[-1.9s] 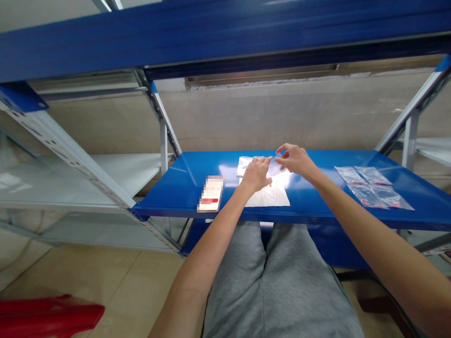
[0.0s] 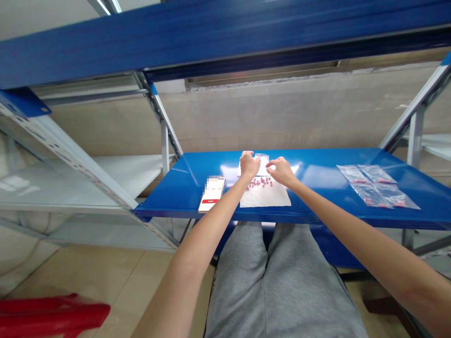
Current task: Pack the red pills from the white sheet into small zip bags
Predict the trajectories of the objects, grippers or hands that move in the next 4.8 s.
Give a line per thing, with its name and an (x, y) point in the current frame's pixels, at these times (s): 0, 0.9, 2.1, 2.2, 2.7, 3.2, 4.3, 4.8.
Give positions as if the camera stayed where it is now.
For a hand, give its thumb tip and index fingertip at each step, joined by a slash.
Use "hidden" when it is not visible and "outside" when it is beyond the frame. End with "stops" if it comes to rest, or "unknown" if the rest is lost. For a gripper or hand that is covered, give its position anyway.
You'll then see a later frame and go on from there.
small clear zip bag: (371, 194) (371, 195) (306, 186) (306, 189) (291, 188) (273, 201) (281, 196) (282, 195)
right hand: (270, 168)/(266, 168) (373, 199)/(377, 202) (311, 186)/(312, 178) (308, 183)/(309, 174) (296, 174)/(299, 174) (286, 196)/(287, 194) (275, 187)/(283, 197) (279, 193)/(282, 201)

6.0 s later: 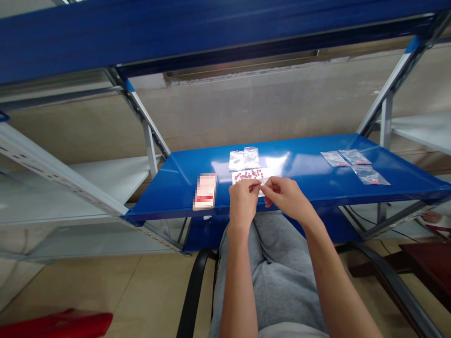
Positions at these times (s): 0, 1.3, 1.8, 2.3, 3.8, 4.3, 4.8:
small clear zip bag: (266, 194) (276, 162) (268, 163) stops
left hand: (259, 185)/(264, 183) (260, 179)/(257, 167) (261, 179)/(261, 164) (263, 179)/(261, 166) (271, 177)/(266, 160) (257, 187)/(260, 186) (255, 177)/(260, 177)
right hand: (260, 188)/(266, 197) (281, 164)/(286, 163) (278, 162)/(276, 163) (274, 162)/(273, 164) (270, 159)/(275, 161) stops

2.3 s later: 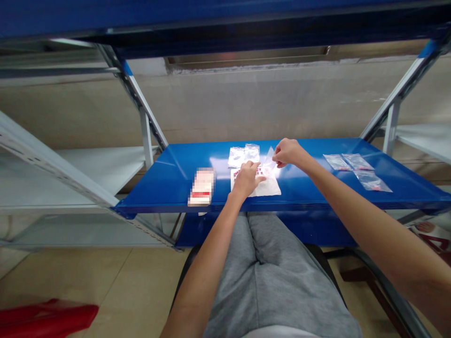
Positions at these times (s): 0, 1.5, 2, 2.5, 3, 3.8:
small clear zip bag: (268, 164) (268, 160) (267, 161) (268, 161) (268, 157) (272, 147)
left hand: (264, 177)/(262, 164) (272, 177)/(268, 158) (257, 186)/(260, 185) (256, 175)/(261, 175) (255, 173)/(260, 173) (268, 148)/(265, 144)
right hand: (276, 161)/(276, 163) (273, 158)/(277, 160) (271, 157)/(275, 161) (272, 155)/(275, 160) (276, 150)/(278, 156) (278, 152)/(282, 150)

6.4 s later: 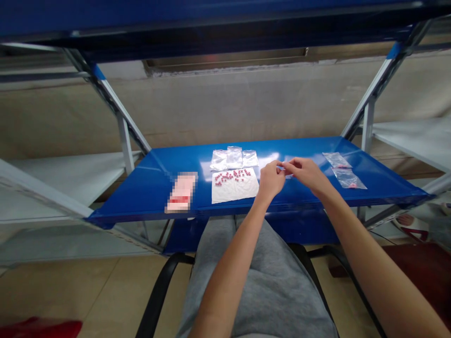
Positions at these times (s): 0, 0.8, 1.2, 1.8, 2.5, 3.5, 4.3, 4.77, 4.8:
small clear zip bag: (283, 169) (256, 186) (261, 187) (260, 190) (255, 186) (258, 188) (259, 192) stops
left hand: (283, 171)/(287, 170) (267, 185)/(270, 180) (268, 186)/(273, 179) (266, 186)/(270, 179) (261, 185)/(266, 179) (262, 186)/(267, 186) (254, 189)/(266, 189) (257, 200)/(270, 197) (255, 199)/(270, 196)
right hand: (282, 165)/(285, 172) (260, 182)/(267, 185) (263, 182)/(269, 185) (263, 185)/(268, 188) (260, 185)/(265, 192) (261, 184)/(266, 192) (265, 185)/(273, 196) (267, 196)/(274, 205) (266, 196)/(273, 206)

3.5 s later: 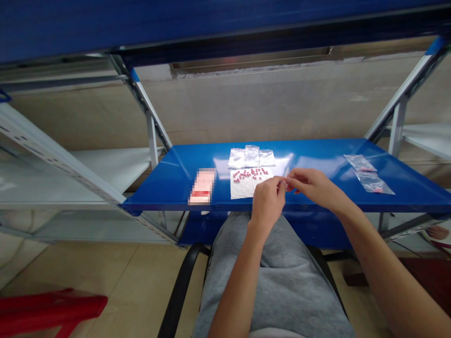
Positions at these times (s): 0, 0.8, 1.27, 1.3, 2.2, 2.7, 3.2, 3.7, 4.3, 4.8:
small clear zip bag: (286, 182) (288, 185) (285, 187) (285, 188) (281, 185) (274, 185) (272, 170) (269, 169) (266, 170) (265, 169)
left hand: (286, 182)/(291, 183) (278, 184)/(291, 185) (280, 195)/(293, 193) (278, 194)/(293, 192) (284, 192)/(280, 180) (270, 191)/(269, 180) (264, 186)/(259, 172) (273, 183)/(262, 167) (272, 182)/(261, 172) (271, 182)/(260, 172)
right hand: (285, 180)/(289, 188) (290, 181)/(298, 192) (290, 192)/(297, 202) (290, 192)/(297, 202) (290, 186)/(292, 189) (284, 187)/(285, 186) (281, 171)/(283, 169) (280, 166)/(277, 167) (273, 166)/(272, 166) (265, 168)/(267, 165)

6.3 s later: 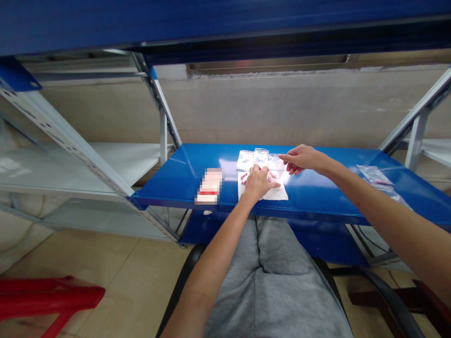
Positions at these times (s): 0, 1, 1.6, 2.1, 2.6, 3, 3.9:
small clear zip bag: (277, 166) (280, 152) (280, 157) stops
small clear zip bag: (395, 195) (395, 195) (395, 195) (395, 195) (391, 190) (367, 189) (330, 188)
left hand: (279, 185)/(269, 173) (281, 150)/(277, 145) (272, 156)/(278, 152) (288, 159)/(293, 158) (368, 199)/(367, 194) (351, 197)/(353, 192) (305, 213)/(312, 204)
right hand: (276, 157)/(285, 167) (285, 155)/(287, 154) (282, 163)/(283, 161) (294, 166)/(293, 162) (388, 192)/(395, 189) (354, 194)/(354, 191) (327, 194)/(321, 194)

